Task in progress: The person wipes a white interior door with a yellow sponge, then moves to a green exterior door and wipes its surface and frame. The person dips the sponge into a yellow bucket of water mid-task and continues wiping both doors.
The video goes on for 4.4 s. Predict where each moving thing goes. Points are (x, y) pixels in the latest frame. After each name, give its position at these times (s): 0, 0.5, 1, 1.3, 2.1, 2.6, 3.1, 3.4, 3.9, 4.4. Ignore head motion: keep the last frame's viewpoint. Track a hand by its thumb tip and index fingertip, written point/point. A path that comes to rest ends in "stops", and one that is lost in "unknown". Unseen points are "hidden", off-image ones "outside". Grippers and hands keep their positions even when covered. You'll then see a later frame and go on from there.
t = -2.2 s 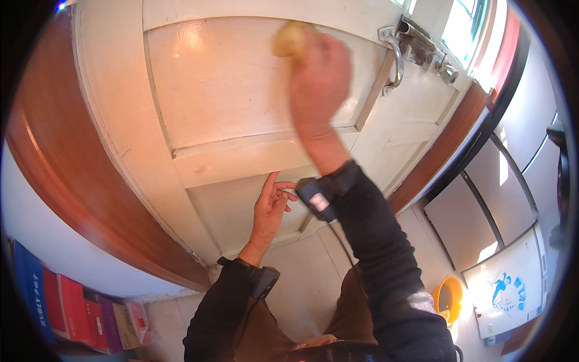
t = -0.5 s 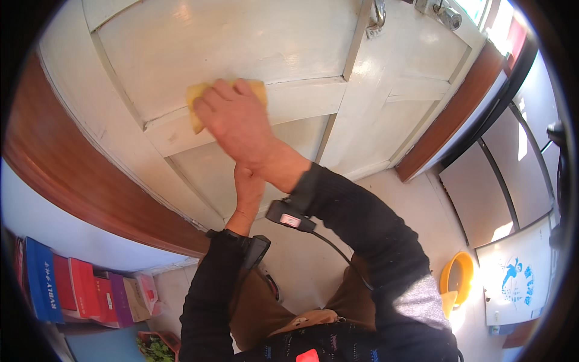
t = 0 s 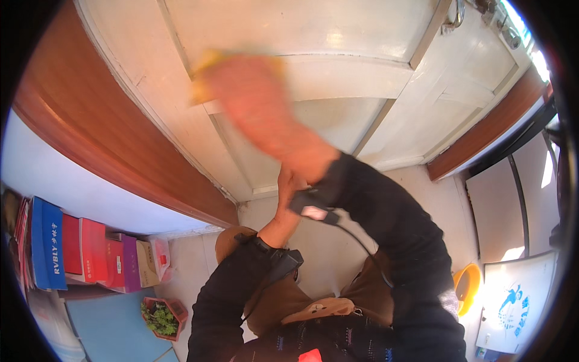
yellow sponge: (226, 71) (294, 90) (311, 94) (246, 93) (224, 95) (399, 82) (393, 91) (396, 125) (423, 85) (442, 66)
left hand: (301, 160)/(305, 154) (292, 154)/(295, 148) (285, 159)/(291, 154) (296, 171)/(297, 158) (303, 181)/(303, 166) (303, 172)/(305, 164) (318, 173)/(318, 161) (323, 153)/(321, 149) (321, 110)/(321, 105) (327, 113)/(326, 107)
right hand: (223, 96)/(209, 83) (300, 107)/(291, 92) (303, 111)/(297, 95) (247, 118)/(233, 105) (207, 131)/(199, 125) (395, 92)/(405, 82) (400, 110)/(400, 95) (398, 139)/(404, 125) (428, 92)/(437, 77) (447, 70)/(453, 55)

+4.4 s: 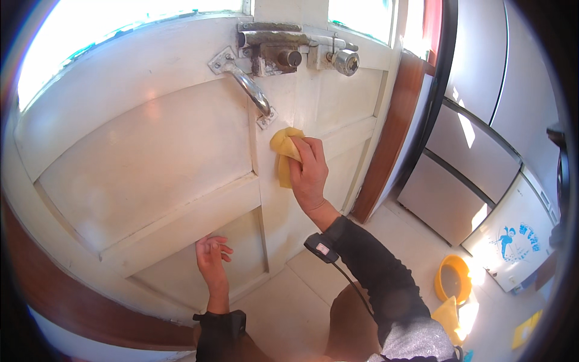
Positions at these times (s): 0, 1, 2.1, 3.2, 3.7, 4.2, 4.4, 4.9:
yellow sponge: (287, 151) (267, 195) (238, 126) (126, 149) (182, 140) (267, 166) (255, 24) (258, 29)
left hand: (213, 241)/(212, 235) (217, 241)/(213, 233) (223, 243)/(218, 229) (227, 245)/(218, 227) (224, 246)/(220, 228) (222, 248)/(217, 229) (222, 245)/(218, 228) (220, 244)/(218, 228)
right hand: (295, 150)/(293, 133) (278, 198)/(269, 185) (254, 142)/(248, 121) (138, 162)/(119, 139) (193, 158)/(188, 132) (284, 168)/(267, 155) (286, 44)/(279, 31) (292, 30)/(282, 19)

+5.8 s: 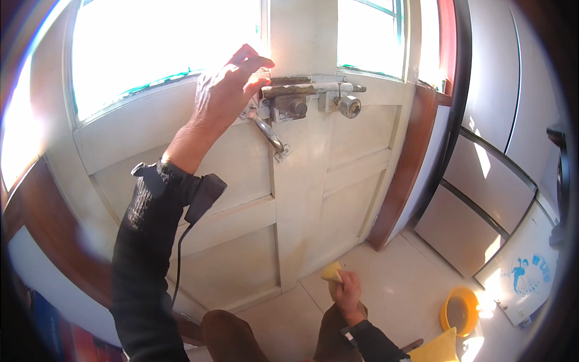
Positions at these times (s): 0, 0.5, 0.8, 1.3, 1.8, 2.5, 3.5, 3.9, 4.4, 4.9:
yellow sponge: (332, 273) (337, 276) (334, 275) (327, 275) (325, 276) (270, 78) (321, 72) (291, 63) (288, 4) (280, 42)
left hand: (269, 77)/(271, 62) (255, 75)/(254, 74) (251, 70)/(256, 61) (259, 77)/(266, 72) (250, 100)/(256, 95) (294, 314)/(292, 304) (285, 308)/(281, 301) (286, 307)/(283, 298) stops
right hand: (340, 279)/(339, 270) (343, 281)/(345, 271) (340, 280)/(342, 271) (333, 280)/(336, 271) (332, 280)/(334, 271) (291, 76)/(286, 73) (329, 75)/(319, 69) (303, 68)/(288, 60) (311, 16)/(294, 1) (294, 52)/(280, 45)

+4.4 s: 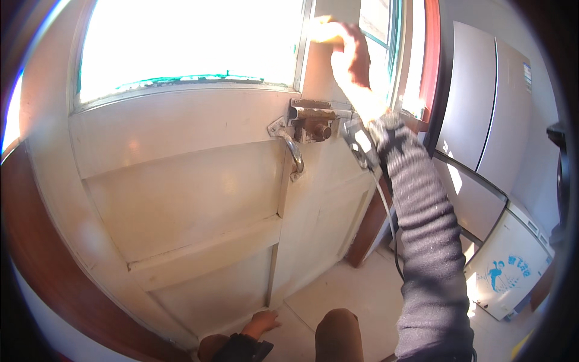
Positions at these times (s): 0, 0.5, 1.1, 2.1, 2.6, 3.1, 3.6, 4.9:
yellow sponge: (321, 30) (310, 65) (203, 82) (179, 88) (167, 96) (92, 151) (141, 188) (303, 177)
left hand: (281, 326)/(276, 317) (280, 327)/(275, 318) (276, 329)/(272, 319) (275, 331)/(270, 322) (279, 331)/(273, 324) (279, 332)/(273, 324) (276, 332)/(272, 323) (273, 336)/(268, 326)
right hand: (338, 45)/(329, 28) (320, 77)/(311, 68) (233, 91)/(216, 83) (186, 95)/(181, 87) (172, 108)/(171, 86) (109, 176)/(103, 173) (154, 211)/(147, 200) (311, 186)/(311, 172)

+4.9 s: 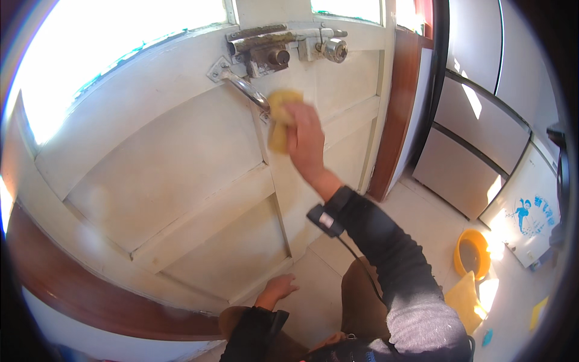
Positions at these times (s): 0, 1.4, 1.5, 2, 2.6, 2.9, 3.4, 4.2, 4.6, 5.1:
yellow sponge: (282, 116) (269, 156) (269, 157) (255, 169) (190, 213) (270, 185) (322, 171) (292, 195) (316, 224) (304, 183)
left hand: (297, 289)/(293, 279) (298, 294)/(292, 285) (299, 293)/(292, 284) (302, 291)/(294, 283) (306, 289)/(299, 281) (303, 295)/(295, 286) (295, 301)/(288, 292) (292, 302)/(287, 290) stops
right hand: (295, 124)/(289, 108) (288, 187)/(274, 175) (282, 181)/(268, 170) (257, 180)/(248, 171) (208, 230)/(193, 221) (265, 193)/(258, 183) (318, 173)/(318, 162) (300, 211)/(301, 201) (320, 220)/(323, 215) (307, 194)/(308, 181)

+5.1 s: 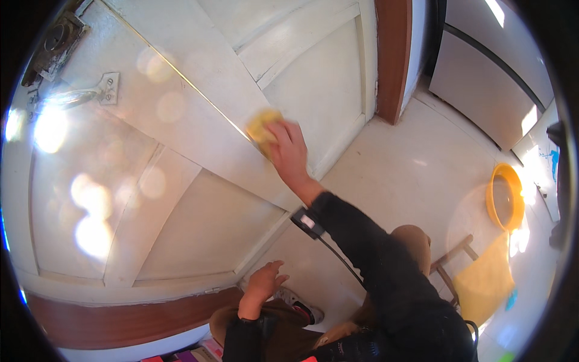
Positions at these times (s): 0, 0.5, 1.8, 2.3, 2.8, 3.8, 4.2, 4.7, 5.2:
yellow sponge: (264, 129) (256, 45) (293, 140) (304, 277) (274, 287) (274, 279) (281, 279) (327, 294) (357, 241)
wooden stool with yellow cushion: (480, 284) (480, 284) (480, 284) (480, 284) (480, 284) (489, 287) (520, 290) hidden hidden
left hand: (287, 278)/(282, 264) (293, 275)/(288, 260) (297, 276)/(292, 260) (305, 281)/(289, 247) (267, 285)/(253, 270) (272, 276)/(259, 264) (279, 277)/(265, 265) (319, 289)/(306, 268) (336, 237)/(335, 233)
right hand: (275, 143)/(268, 126) (269, 50)/(280, 28) (299, 140)/(298, 129) (296, 272)/(293, 259) (481, 261)/(479, 252) (490, 310)/(482, 312) (507, 302)/(504, 300) (474, 272)/(477, 243) (345, 240)/(336, 223)

